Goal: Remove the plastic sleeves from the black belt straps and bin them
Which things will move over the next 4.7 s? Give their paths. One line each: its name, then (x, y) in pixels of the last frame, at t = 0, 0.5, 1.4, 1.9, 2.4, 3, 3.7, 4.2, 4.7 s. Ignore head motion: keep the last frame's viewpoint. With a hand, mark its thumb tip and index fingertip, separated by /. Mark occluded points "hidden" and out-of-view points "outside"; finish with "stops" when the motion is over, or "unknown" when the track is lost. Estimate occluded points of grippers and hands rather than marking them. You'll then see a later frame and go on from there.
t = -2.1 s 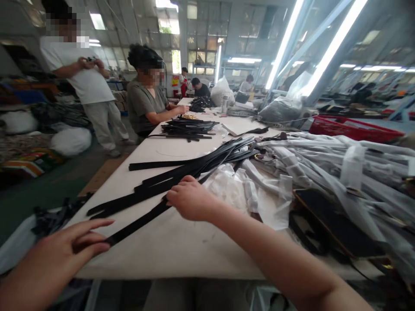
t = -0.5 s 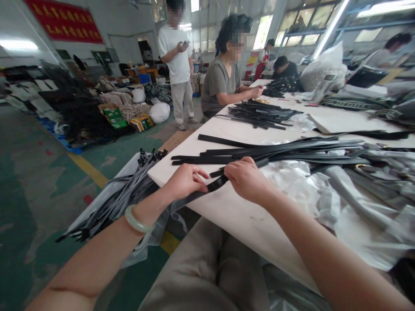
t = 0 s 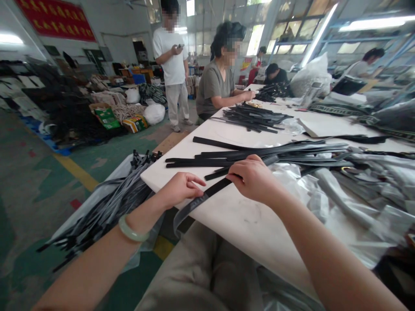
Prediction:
black belt strap: (213, 189) (201, 196) (200, 189) (80, 191) hidden hidden hidden hidden hidden
clear plastic sleeve: (182, 213) (181, 216) (200, 188) (82, 188) hidden hidden hidden hidden hidden
clear plastic sleeve: hidden hidden hidden hidden hidden (255, 194) (223, 183) (195, 184) hidden
left hand: (203, 195)/(206, 187) (206, 194)/(209, 185) (200, 194)/(203, 182) (94, 173)/(97, 183) (129, 144)/(122, 137) (268, 204)/(277, 185) (199, 177)/(196, 178) unknown
right hand: (229, 176)/(234, 181) (227, 176)/(235, 185) (204, 188)/(204, 197) unknown

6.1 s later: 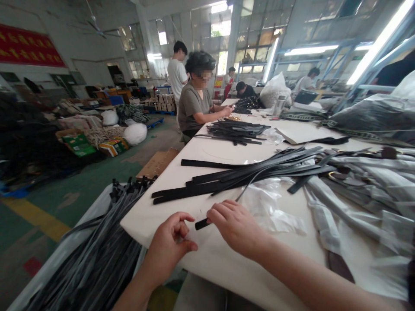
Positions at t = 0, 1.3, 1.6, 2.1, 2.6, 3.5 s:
black belt strap: (250, 182) (254, 194) (245, 206) (220, 224) (210, 246) (209, 246)
clear plastic sleeve: hidden hidden (121, 293) (122, 287) (150, 288) (201, 255)
right hand: (213, 221)/(212, 225) (214, 224)/(219, 220) (218, 234)/(222, 233) (222, 225)/(224, 228) (218, 235)/(220, 238) (217, 236)/(222, 240)

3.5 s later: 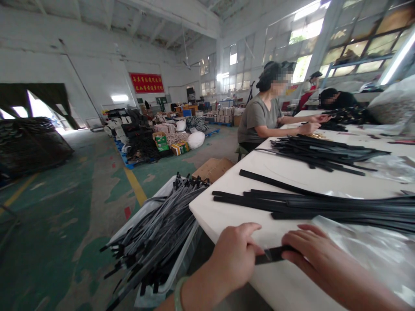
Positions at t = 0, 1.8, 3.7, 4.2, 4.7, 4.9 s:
clear plastic sleeve: hidden hidden (330, 201) (320, 178) (341, 198) (346, 238)
left hand: (257, 253)/(266, 229) (191, 185)/(188, 173) (322, 199)/(313, 195) (267, 166)/(263, 163) (266, 164)/(265, 171) (309, 188)/(306, 220)
right hand: (279, 252)/(284, 260) outside/(390, 249) (330, 225)/(320, 223) outside outside (377, 221)/(362, 196)

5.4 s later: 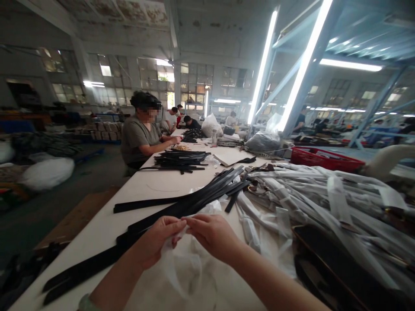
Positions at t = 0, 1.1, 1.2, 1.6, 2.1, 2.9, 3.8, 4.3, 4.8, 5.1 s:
black belt strap: hidden hidden hidden (200, 203) (197, 204) (219, 194) (231, 200) (230, 203) (225, 210) (221, 207)
clear plastic sleeve: (172, 259) (179, 242) (179, 242) (124, 251) (112, 265) (136, 272) (141, 275) (141, 275) (146, 275) (158, 262)
left hand: (183, 220)/(176, 236) (191, 227)/(185, 236) (192, 234)/(188, 233) (142, 201)/(136, 193) (131, 200)/(129, 190) (176, 222)/(172, 211) (184, 230)/(185, 221) (181, 232)/(182, 239) (183, 235)/(181, 245) (182, 233)/(181, 246)
right hand: (191, 228)/(182, 219) (191, 223)/(195, 214) (188, 229)/(191, 218) (188, 217)/(184, 213) (158, 245)/(159, 235) (199, 212)/(201, 219) (193, 228)/(196, 234) (197, 225)/(198, 231) (194, 236)/(196, 237) (197, 230)/(201, 233)

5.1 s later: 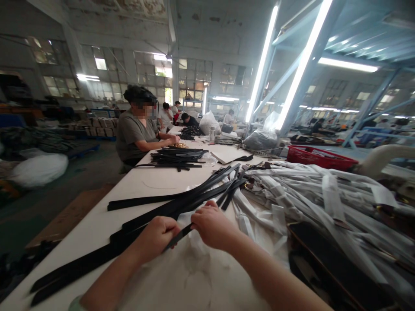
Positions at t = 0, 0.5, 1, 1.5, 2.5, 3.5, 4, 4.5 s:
black belt strap: (217, 205) (210, 209) (192, 212) (171, 234) (153, 244) (69, 310) hidden hidden
clear plastic sleeve: (152, 261) (153, 263) (141, 242) (125, 268) (137, 253) (71, 307) hidden hidden
left hand: (178, 231)/(176, 244) (178, 225)/(172, 238) (171, 221)/(162, 235) (193, 229)/(181, 241) (177, 235)/(172, 248) outside unknown
right hand: (193, 228)/(197, 231) (189, 227)/(195, 228) (200, 214)/(199, 216) (198, 218)/(196, 220) (194, 223)/(200, 230) (184, 243)/(187, 246) unknown

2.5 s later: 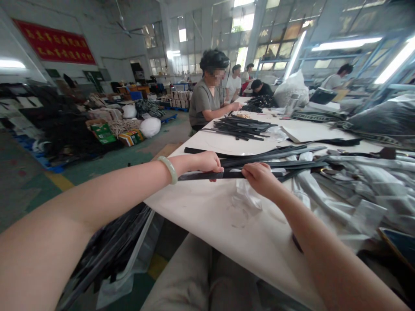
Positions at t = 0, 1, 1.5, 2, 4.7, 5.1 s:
black belt strap: (207, 175) (169, 183) (67, 188) (105, 214) hidden hidden
clear plastic sleeve: (198, 176) (169, 183) (73, 183) (105, 214) hidden hidden
left hand: (226, 173)/(221, 179) (178, 184)/(177, 191) (95, 177)/(85, 186) (138, 160)/(138, 152) unknown
right hand: (242, 172)/(245, 180) (231, 179)/(232, 184) unknown

